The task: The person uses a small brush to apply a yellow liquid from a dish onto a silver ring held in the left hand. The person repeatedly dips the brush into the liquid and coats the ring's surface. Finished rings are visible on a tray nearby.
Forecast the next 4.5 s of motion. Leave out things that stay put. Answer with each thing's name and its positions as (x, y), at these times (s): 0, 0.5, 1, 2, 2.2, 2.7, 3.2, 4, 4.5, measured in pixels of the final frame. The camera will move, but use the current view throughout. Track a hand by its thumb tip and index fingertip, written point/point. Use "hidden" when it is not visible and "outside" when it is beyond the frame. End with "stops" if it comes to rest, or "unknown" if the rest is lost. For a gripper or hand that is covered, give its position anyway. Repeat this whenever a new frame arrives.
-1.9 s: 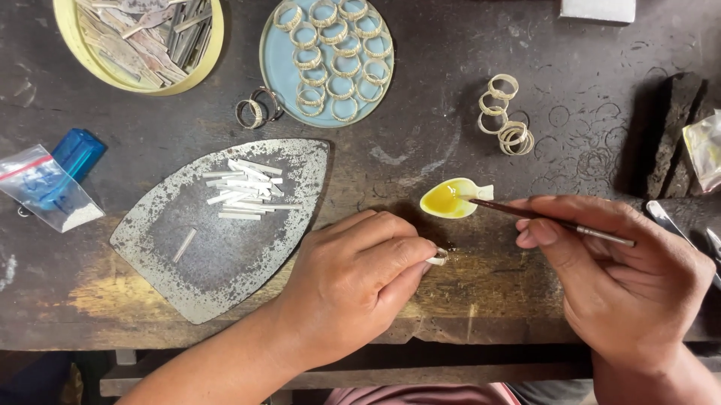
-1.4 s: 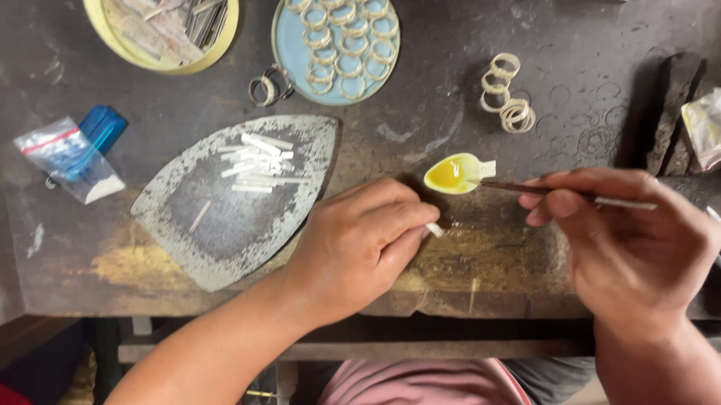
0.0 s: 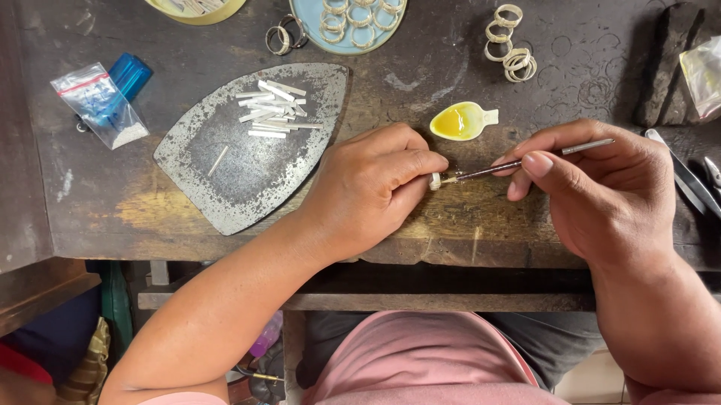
silver ring: (435, 181) (441, 164) (441, 163) (442, 163) (441, 164) (442, 164) (442, 165) (439, 170) (436, 180)
thin brown brush with silver end: (527, 161) (542, 151) (539, 151) (536, 150) (546, 145) (547, 144) (536, 148) (535, 145) (537, 151)
right hand: (525, 157)/(522, 151) (532, 147)/(533, 146) (530, 143)/(529, 148) (524, 144)/(527, 145) (533, 138)/(539, 139) (536, 137)/(539, 139) (527, 142)/(527, 145) (527, 139)/(527, 139) (551, 144)/(534, 147)

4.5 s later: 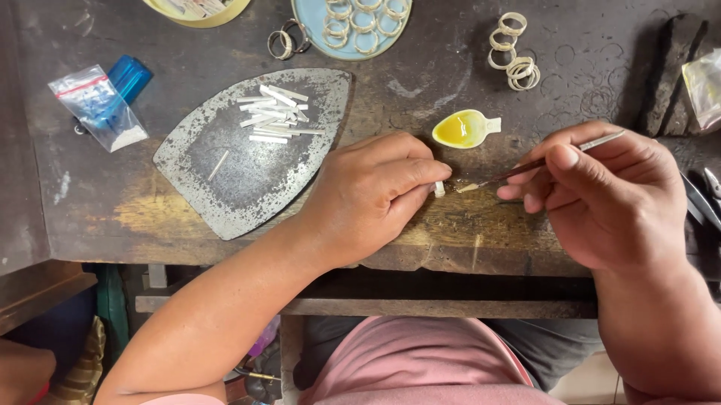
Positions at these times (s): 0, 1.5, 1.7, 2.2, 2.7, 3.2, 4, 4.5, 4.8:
silver ring: (439, 189) (441, 193) (441, 192) (442, 194) (442, 195) (443, 196) (444, 190) (438, 243) (444, 234)
thin brown brush with silver end: (541, 162) (528, 171) (528, 173) (530, 177) (532, 181) (532, 183) (562, 171) (580, 171) (612, 231)
left hand: (429, 176)/(447, 174) (435, 181)/(452, 176) (435, 179)/(452, 176) (438, 182)/(452, 178) (438, 184)/(453, 180) (437, 183)/(453, 180) (441, 185)/(455, 173) (429, 240)/(432, 235) (441, 242)/(434, 239)
right hand: (556, 156)/(538, 158) (538, 181)/(521, 164) (537, 185)/(532, 167) (540, 190)/(541, 180) (542, 193)/(545, 190) (542, 197)/(550, 202) (574, 177)/(571, 165) (590, 171)/(589, 164) (630, 233)/(611, 225)

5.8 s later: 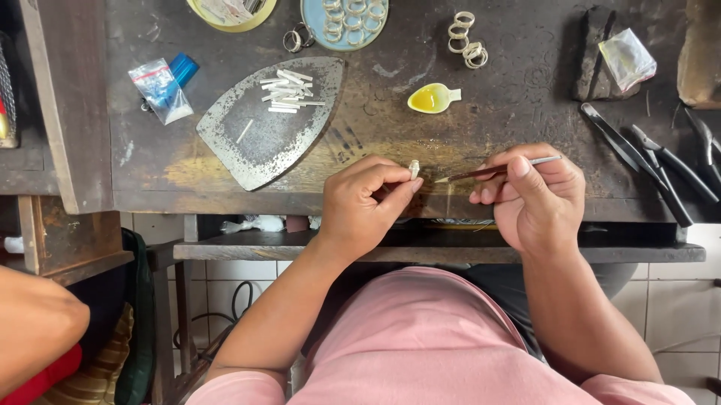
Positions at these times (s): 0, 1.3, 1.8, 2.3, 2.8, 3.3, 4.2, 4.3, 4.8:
silver ring: (413, 169) (423, 163) (424, 163) stops
thin brown brush with silver end: (498, 169) (491, 154) (492, 154) (494, 155) (491, 155) stops
left hand: (418, 179)/(412, 172) (429, 172)/(419, 173) stops
right hand: (514, 165)/(500, 166) (498, 150)/(492, 149) (496, 151)/(493, 152) (504, 147)/(496, 152) (499, 151)/(493, 153) (499, 151)/(493, 153) (502, 152)/(495, 155) (504, 150)/(496, 154) (498, 159)/(494, 153)

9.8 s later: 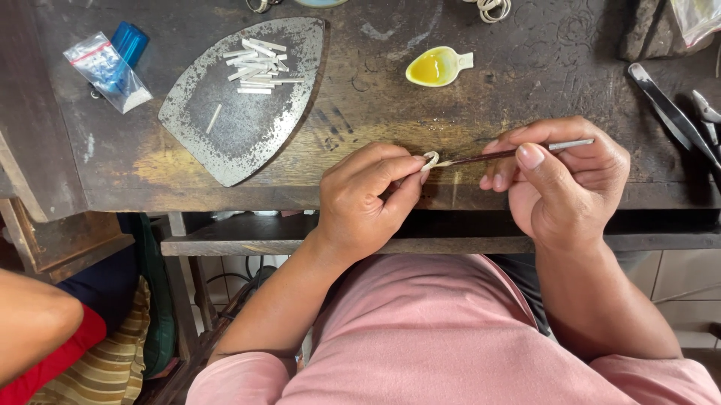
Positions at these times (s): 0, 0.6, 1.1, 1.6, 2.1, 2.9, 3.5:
silver ring: (429, 161) (430, 165) (396, 163) (399, 200) (397, 160) (402, 125) (415, 112)
thin brown brush with silver end: (515, 153) (515, 152) (520, 155) (520, 153) (519, 152) (516, 144) (518, 102)
left hand: (421, 164)/(420, 164) (426, 166)/(427, 164) (393, 177)/(388, 160) (395, 220)/(391, 199) (394, 182)/(396, 171) (411, 136)/(401, 140) (418, 121)/(412, 117)
right hand: (522, 150)/(514, 142) (531, 143)/(521, 136) (533, 150)/(526, 142) (536, 149)/(528, 145) (533, 143)/(526, 142) (531, 138)/(521, 137) (538, 93)/(523, 99)

